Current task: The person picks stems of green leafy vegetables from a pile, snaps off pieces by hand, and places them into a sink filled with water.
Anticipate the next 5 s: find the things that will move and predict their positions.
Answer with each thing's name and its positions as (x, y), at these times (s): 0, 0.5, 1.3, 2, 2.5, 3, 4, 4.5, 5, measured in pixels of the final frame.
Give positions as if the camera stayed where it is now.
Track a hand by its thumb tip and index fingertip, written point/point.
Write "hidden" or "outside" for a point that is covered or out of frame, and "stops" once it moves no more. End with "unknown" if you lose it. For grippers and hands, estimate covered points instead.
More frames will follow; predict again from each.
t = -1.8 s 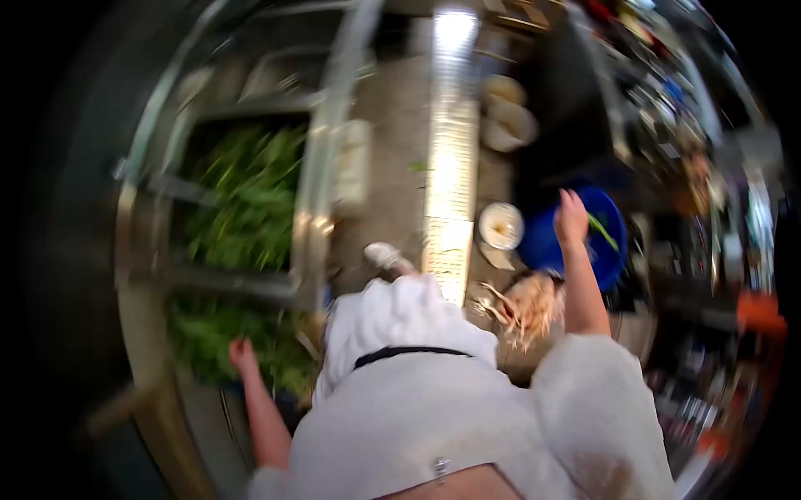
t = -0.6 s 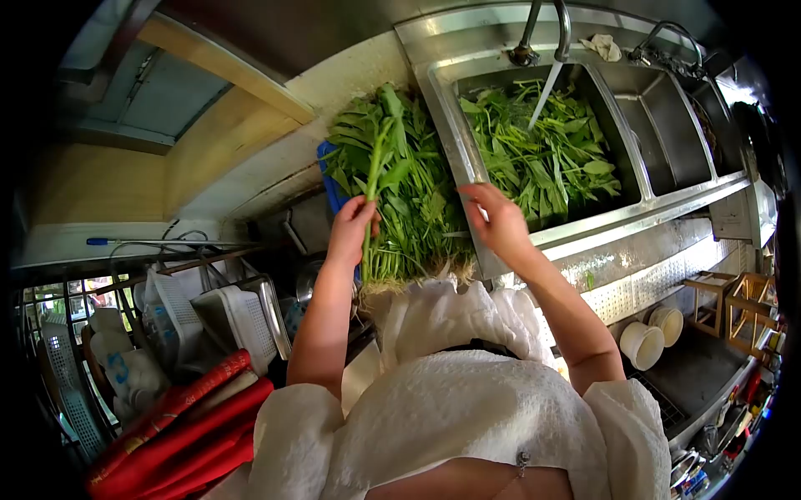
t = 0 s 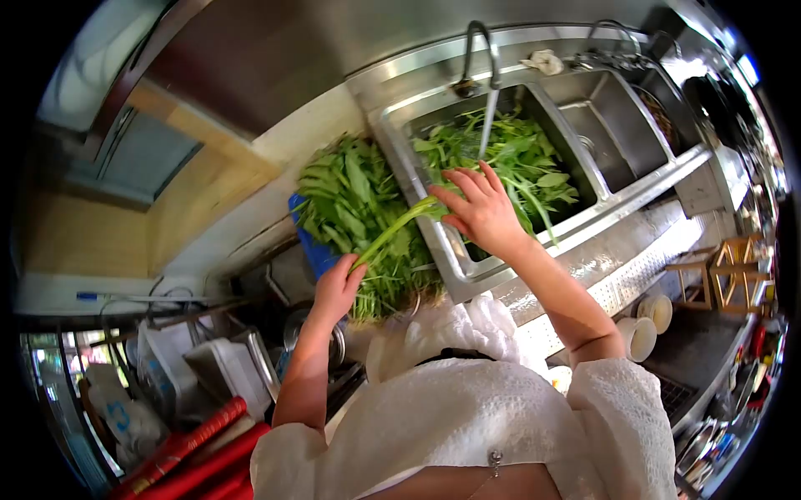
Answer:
leafy green stem: (398, 225) (461, 214) (466, 207) (473, 198) (465, 202) (440, 203) (306, 330) (329, 268) (300, 225)
bunch of leafy green stems: hidden hidden hidden hidden hidden hidden (377, 221) (334, 175) (294, 155)
left hand: (365, 267)/(359, 263) (379, 250)/(372, 241) (400, 255)/(396, 249) (429, 230)/(420, 222) (441, 222)/(431, 216) (442, 211)/(432, 207) (316, 323)/(323, 336) (339, 265)/(346, 261) (312, 223)/(316, 210)
right hand: (453, 213)/(440, 190) (531, 186)/(530, 181) (538, 180)/(533, 174) (537, 143)/(533, 148) (492, 166)/(491, 173) (457, 189)/(460, 192) (370, 220)/(381, 211) (331, 184)/(342, 174) (263, 104)/(278, 91)

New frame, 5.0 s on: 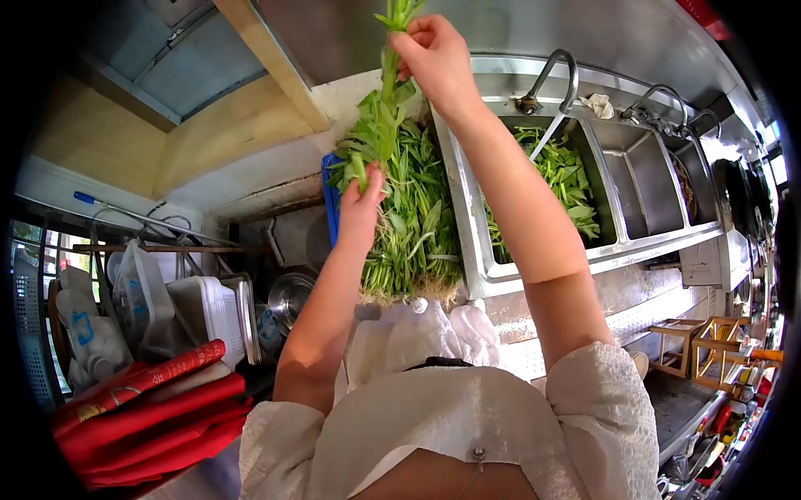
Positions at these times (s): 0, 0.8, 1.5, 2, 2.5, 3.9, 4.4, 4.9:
leafy green stem: (359, 172) (308, 257) (334, 246) (337, 240) hidden hidden hidden hidden
bunch of leafy green stems: (389, 100) (352, 233) (392, 228) (397, 188) (419, 176) (436, 218) (418, 214) (430, 203)
left hand: (376, 173)/(377, 164) (319, 254)/(318, 255) (344, 247)/(341, 243) (355, 241)/(356, 250) (393, 230)/(400, 238) (365, 251)/(368, 250) (364, 268)/(363, 270) (383, 257)/(382, 260)
right hand: (393, 38)/(405, 35) (349, 215)/(350, 204) (358, 207)/(355, 208) (560, 148)/(559, 139) (426, 241)/(418, 229) (483, 198)/(484, 188) (507, 197)/(517, 181) (543, 134)/(544, 135)

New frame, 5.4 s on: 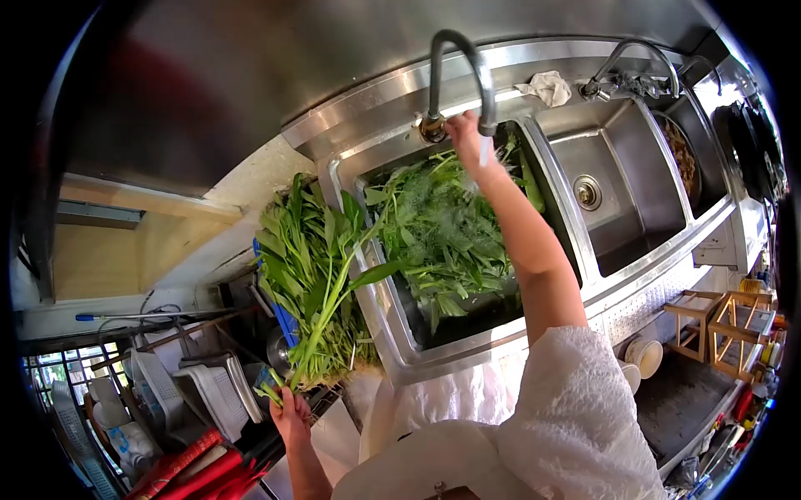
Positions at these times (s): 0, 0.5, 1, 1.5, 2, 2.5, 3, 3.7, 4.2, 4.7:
bunch of leafy green stems: (328, 312) (319, 314) (306, 345) (322, 340) (342, 329) (336, 334) (336, 341) (254, 409) (251, 415) (252, 383)
bunch of long leafy green stems: hidden hidden hidden hidden hidden hidden hidden hidden (321, 323) (270, 328)
left hand: (284, 389)/(285, 389) (277, 385)/(279, 383) (262, 373)/(267, 368) (288, 364)/(291, 358) (299, 360)/(301, 354) (313, 350)/(316, 352) (330, 340)/(330, 349) (258, 410)/(257, 396) (261, 411)/(260, 411) (258, 381)/(268, 376)
right hand: (448, 123)/(452, 126) (447, 216)/(450, 203) (360, 320)/(356, 312) (451, 226)/(455, 223) (405, 278)/(405, 274) (372, 310)/(373, 301) (371, 317)/(363, 309) (371, 277)/(368, 265) (310, 330)/(324, 320) (256, 322)/(269, 310)

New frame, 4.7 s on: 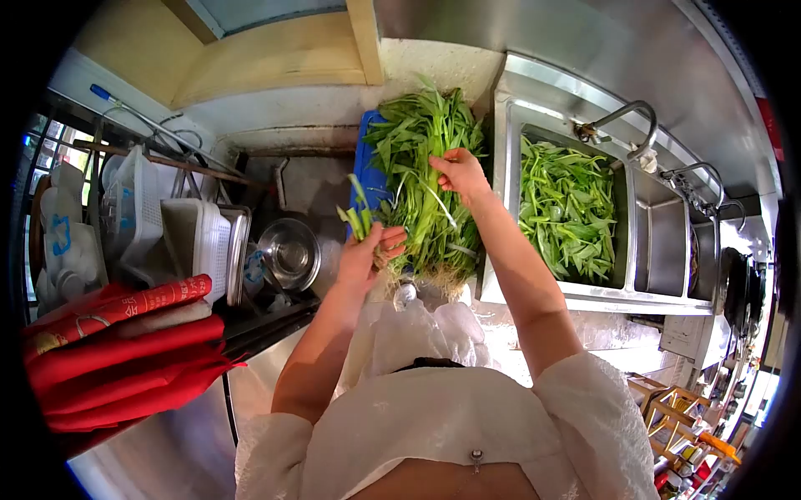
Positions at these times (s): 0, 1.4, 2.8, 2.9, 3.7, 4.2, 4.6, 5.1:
bunch of leafy green stems: (359, 224) (324, 231) (366, 253) (369, 252) (360, 267) (313, 276) (334, 248) (407, 222)
bunch of long leafy green stems: (434, 175) (425, 182) (451, 223) (452, 224) (439, 226) (454, 190) (481, 194) (517, 210)
left hand: (376, 224)/(387, 225) (341, 226)/(346, 237) (380, 265)/(382, 272) (384, 266)/(389, 270) (376, 290)/(370, 292) (333, 290)/(326, 286) (354, 269)/(349, 261) (422, 246)/(416, 238)
right hand: (430, 159)/(443, 160) (437, 169)/(428, 164) (545, 194)/(549, 183) (527, 202)/(525, 193) (481, 223)/(476, 217) (510, 173)/(506, 161) (531, 174)/(532, 161) (562, 192)/(560, 188)

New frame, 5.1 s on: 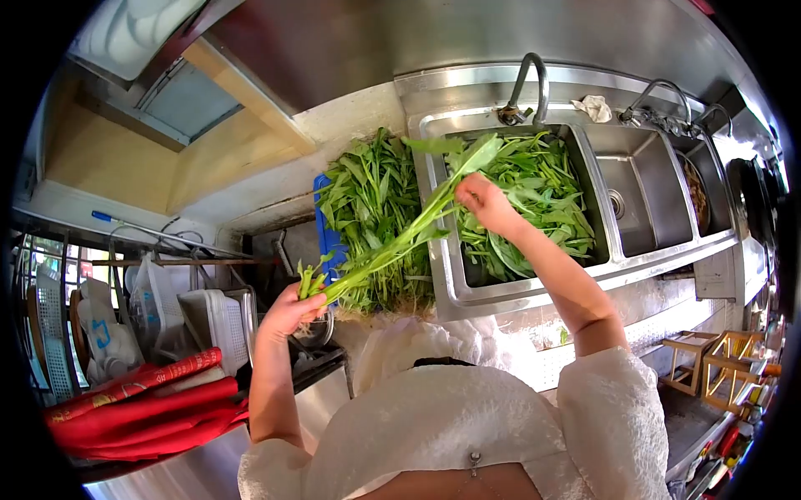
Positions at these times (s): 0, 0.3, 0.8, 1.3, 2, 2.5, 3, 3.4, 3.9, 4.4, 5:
bunch of long leafy green stems: (407, 237) (438, 239) (450, 221) (456, 216) (469, 214) (451, 224) (466, 220) (450, 234) (439, 231) (373, 246) (306, 293)
left hand: (324, 297)/(325, 291) (364, 280)/(363, 276) (381, 266)/(378, 266) (389, 260)/(382, 263) (413, 266)/(409, 269) (415, 251)/(406, 242) (439, 243)/(428, 232) (433, 246)/(425, 233) (429, 244)/(426, 247) (371, 257)/(382, 257) (300, 299)/(315, 294)
right hand: (460, 198)/(458, 195) (517, 177)/(516, 176) (484, 202)/(483, 198) (490, 190)/(482, 184) (532, 176)/(527, 179) (488, 214)/(485, 203) (519, 183)/(514, 189) (481, 220)/(477, 211) (483, 200)/(482, 192) (497, 166)/(503, 153) (486, 243)/(489, 231)

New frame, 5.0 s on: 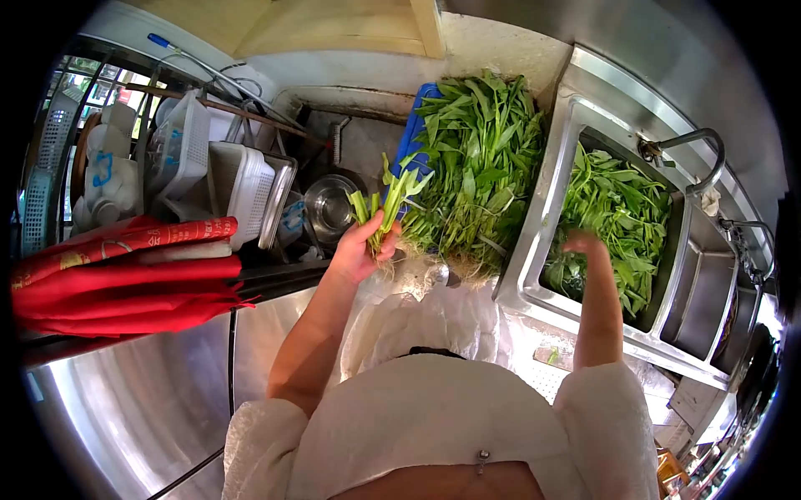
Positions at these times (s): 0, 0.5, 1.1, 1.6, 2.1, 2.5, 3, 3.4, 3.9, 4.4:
bunch of long leafy green stems: (388, 210) (499, 170) (543, 196) (384, 194) (349, 213) (355, 211) (434, 158) (412, 173) (426, 189) (419, 189)
leafy green stem with roots: hidden hidden hidden hidden (494, 182) (494, 173) (490, 127) (513, 127) (504, 146) (496, 154)
left hand: (379, 214)/(397, 215) (502, 185)/(499, 180) (529, 190)/(527, 193) (394, 195)/(402, 189) (366, 223)/(363, 221) (370, 222)/(369, 221) (448, 175)/(445, 163) (425, 187)/(416, 170) (446, 204)/(448, 200) (440, 199)/(444, 202)
right hand: (565, 247)/(571, 237) (514, 189)/(514, 181) (542, 216)/(547, 218) (598, 240)/(611, 230) (483, 188)/(491, 185) (494, 152)/(490, 167) (472, 144)/(483, 148) (506, 114)/(515, 123) (509, 119)/(514, 128) (481, 206)/(474, 193)

